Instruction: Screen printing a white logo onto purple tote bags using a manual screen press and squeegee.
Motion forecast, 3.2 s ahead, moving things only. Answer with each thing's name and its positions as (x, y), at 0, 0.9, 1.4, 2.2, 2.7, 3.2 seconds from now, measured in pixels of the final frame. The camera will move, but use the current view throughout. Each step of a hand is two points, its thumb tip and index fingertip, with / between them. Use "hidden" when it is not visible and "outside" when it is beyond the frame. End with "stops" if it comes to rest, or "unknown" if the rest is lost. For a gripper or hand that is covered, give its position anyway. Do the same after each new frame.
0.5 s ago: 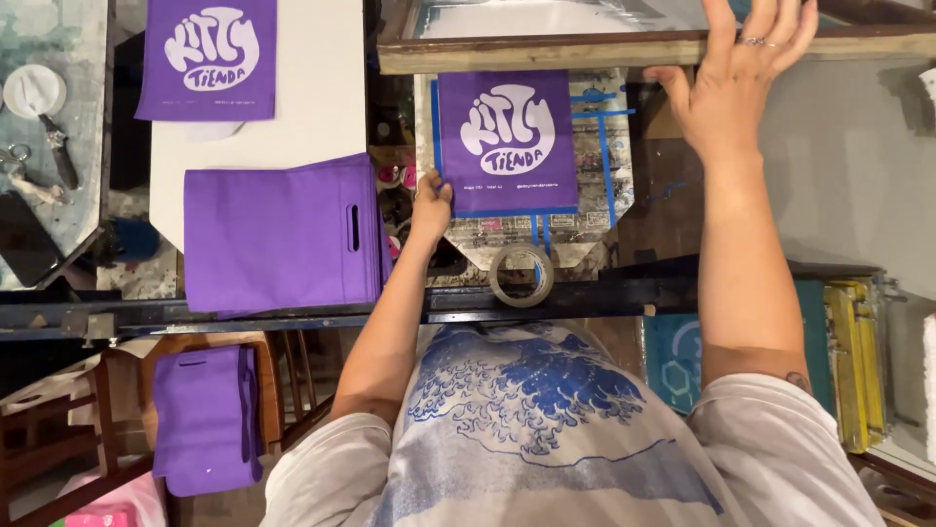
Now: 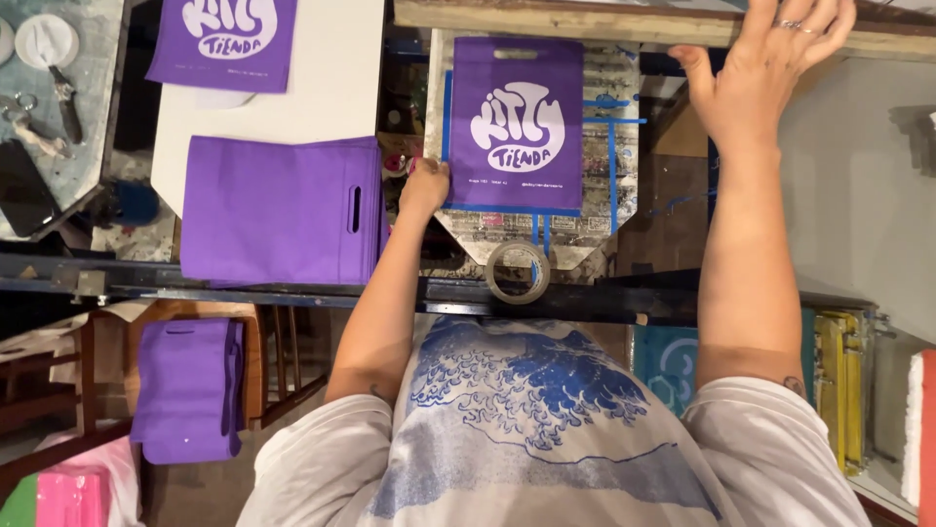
purple tote bag with white logo: (516, 124) (450, 121) outside (34, 374) (5, 322) outside
purple tote bag with white logo: (225, 21) (225, 21) (225, 21) (225, 21) (222, 24) (188, 8)
wooden screen printing frame: (673, 7) outside (582, 118) (549, 123) stops
left hand: (443, 160)/(436, 164) (363, 119)/(363, 128) outside outside outside outside
right hand: (664, 40)/outside outside (586, 226)/(581, 197) (365, 93)/(371, 82) (304, 54)/(325, 51) outside

